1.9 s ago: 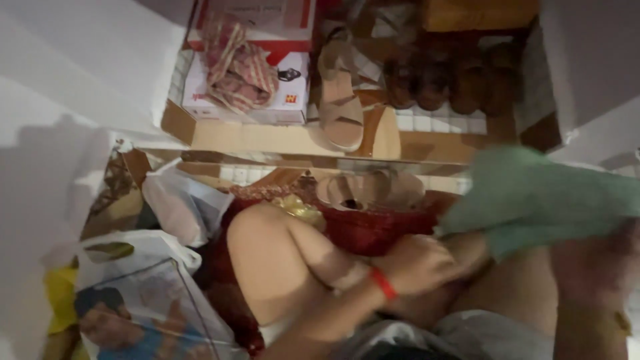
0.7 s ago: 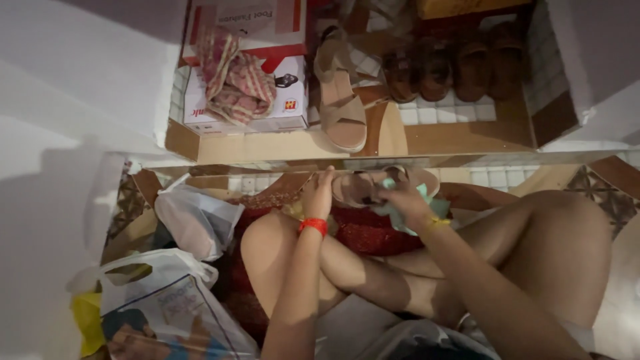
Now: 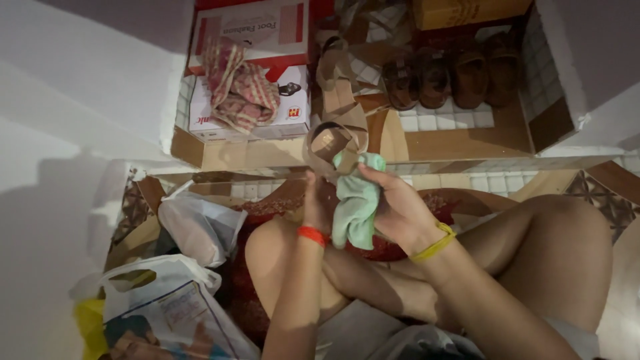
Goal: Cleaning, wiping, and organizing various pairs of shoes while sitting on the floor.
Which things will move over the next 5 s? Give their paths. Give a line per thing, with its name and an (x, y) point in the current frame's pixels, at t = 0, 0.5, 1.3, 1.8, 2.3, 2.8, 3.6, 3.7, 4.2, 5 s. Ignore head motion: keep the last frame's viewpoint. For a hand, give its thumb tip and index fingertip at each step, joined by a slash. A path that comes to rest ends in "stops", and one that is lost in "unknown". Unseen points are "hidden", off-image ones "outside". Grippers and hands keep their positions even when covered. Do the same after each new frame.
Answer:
green cleaning cloth: (357, 202) (382, 214) (403, 193) (364, 229) (357, 198) (345, 184) (359, 175) (356, 177) (367, 195) (398, 178)
beige wedge sandal: (335, 165) (324, 172) (347, 201) (355, 205) (358, 205) (327, 183) (342, 181) (344, 181) (350, 185) (361, 184)
left hand: (304, 171)/(331, 157) (299, 170)/(321, 155) (314, 173)/(336, 169) (329, 182)/(351, 179) (334, 185)/(356, 183) (363, 163)/(380, 151) (318, 191)/(333, 157) (328, 172)/(343, 153) (337, 188)/(338, 171) (358, 193)/(363, 181)
right hand: (362, 165)/(356, 167) (421, 201)/(408, 184) (408, 215)/(413, 190) (368, 283)/(365, 230) (342, 251)/(345, 201) (312, 245)/(340, 206) (318, 197)/(331, 178) (316, 209)/(331, 176) (338, 234)/(347, 192) (365, 192)/(367, 184)

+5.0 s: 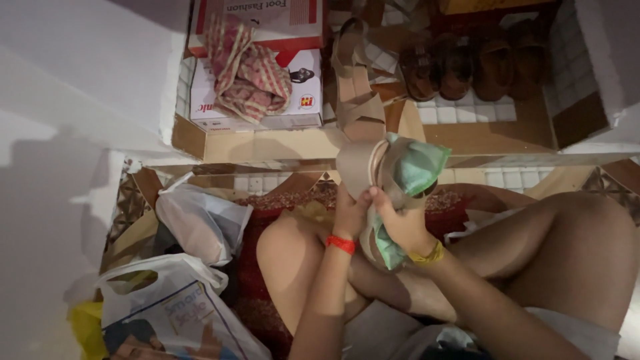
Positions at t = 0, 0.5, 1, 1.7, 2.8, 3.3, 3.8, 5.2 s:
green cleaning cloth: (412, 175) (404, 175) (385, 190) (419, 215) (383, 185) (390, 180) (376, 170) (361, 158)
beige wedge sandal: (372, 180) (365, 180) (356, 180) (370, 194) (381, 209) (384, 208) (374, 194) (355, 186)
left hand: (370, 190)/(373, 176) (365, 193)/(372, 176) (356, 191)/(358, 164) (349, 188)/(340, 170) (401, 210)/(376, 169) (396, 200)/(365, 171) (397, 202)/(366, 169) (382, 193)/(347, 166)
right hand: (377, 189)/(379, 180) (372, 192)/(370, 186) (362, 209)/(363, 187) (438, 218)/(425, 203) (405, 207)/(394, 170) (410, 203)/(402, 174) (377, 188)/(380, 156) (359, 159)/(369, 152)

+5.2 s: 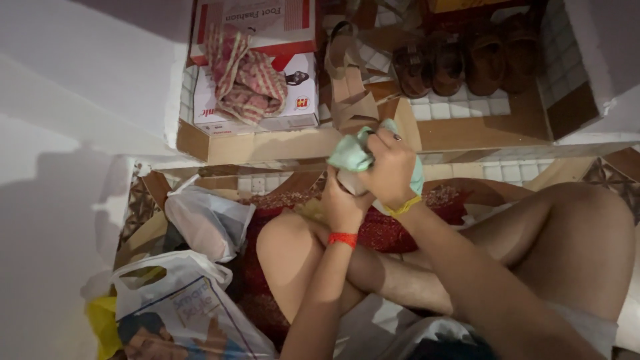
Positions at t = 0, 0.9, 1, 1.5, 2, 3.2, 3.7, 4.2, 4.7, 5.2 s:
green cleaning cloth: (357, 153) (497, 131) (481, 139) (404, 156) (404, 159) (407, 162) (408, 162) (401, 165) (419, 177) (419, 185)
beige wedge sandal: (353, 181) (385, 174) (388, 175) (381, 184) (384, 187) stops
left hand: (380, 187)/(346, 162) (394, 194)/(358, 162) (395, 194)/(361, 163) (400, 198)/(369, 167) (403, 201)/(372, 171) (402, 203)/(374, 172) (402, 203)/(374, 172) (403, 201)/(372, 173) (399, 203)/(376, 168) (400, 205)/(378, 170)
right hand: (354, 154)/(364, 147) (548, 112)/(524, 98) (503, 121)/(498, 109) (400, 168)/(408, 160) (403, 168)/(406, 152) (405, 175)/(407, 155) (406, 177)/(404, 158) (401, 176)/(401, 157) (405, 174)/(402, 164) (403, 171)/(400, 163)

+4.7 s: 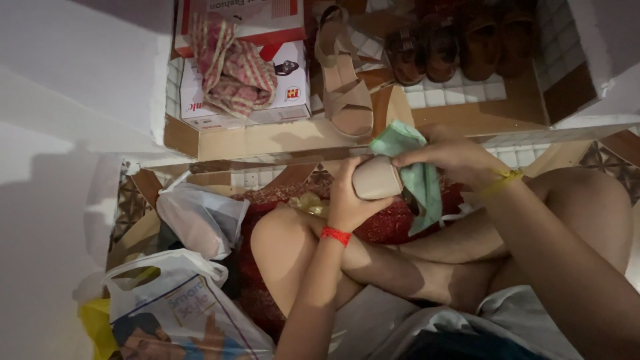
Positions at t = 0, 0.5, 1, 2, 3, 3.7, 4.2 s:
green cleaning cloth: (412, 168) (413, 175) (413, 177) (478, 148) (509, 131) (535, 145) (478, 183)
beige wedge sandal: (378, 179) (378, 180) (378, 180) (423, 166) (460, 140) (398, 135) (456, 156)
left hand: (393, 195)/(368, 159) (394, 196)/(371, 161) (396, 197)/(371, 161) (430, 203)/(397, 161) (461, 176)/(425, 158) (396, 170)/(331, 149) (371, 217)/(373, 160)
right hand: (398, 165)/(395, 154) (396, 162)/(393, 153) (395, 162)/(393, 158) (494, 143)/(479, 133) (531, 136)/(510, 122) (617, 143)/(596, 121) (520, 133)/(482, 124)

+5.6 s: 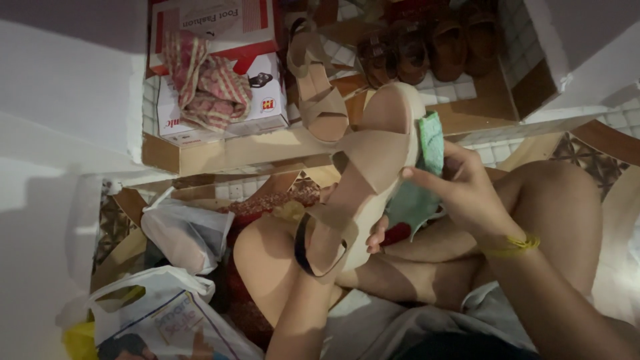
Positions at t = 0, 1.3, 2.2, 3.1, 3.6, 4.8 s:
green cleaning cloth: (422, 175) (425, 173) (427, 174) (431, 174) (424, 180) (390, 203)
beige wedge sandal: (363, 180) (370, 183) (372, 186) (375, 186) (364, 190) (355, 192)
left hand: (330, 187)/(377, 207) (333, 188)/(381, 202) (334, 190)/(384, 207) (339, 189)/(388, 208) (331, 190)/(385, 203) (339, 198)/(386, 212)
right hand: (407, 172)/(403, 153) (411, 171)/(413, 161) (410, 174)/(414, 161) (412, 171)/(433, 157) (428, 161)/(422, 154) (380, 240)/(378, 216)

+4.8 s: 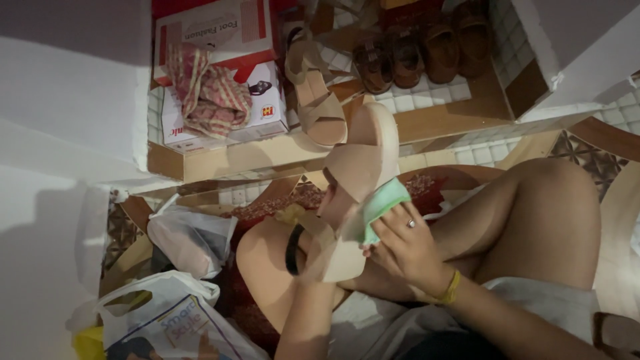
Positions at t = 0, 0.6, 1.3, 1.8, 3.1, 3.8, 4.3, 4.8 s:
green cleaning cloth: (384, 205) (430, 172) (425, 180) (425, 178) (418, 171) (390, 188) (415, 177) (454, 150)
beige wedge sandal: (350, 195) (375, 211) (381, 201) (377, 194) (375, 192) (372, 191) (365, 181) (341, 177)
left hand: (334, 201)/(381, 214) (337, 217)/(358, 204) (368, 231)/(363, 188) (374, 217)/(354, 188) (374, 214)/(366, 207) (374, 212)/(365, 205) (364, 200)/(358, 197) (304, 174)/(336, 166)
right hand: (375, 242)/(373, 218) (419, 199)/(418, 172) (438, 170)/(436, 152) (445, 143)/(446, 138) (434, 144)/(435, 142) (402, 162)/(396, 154) (448, 148)/(444, 141) (498, 170)/(486, 152)

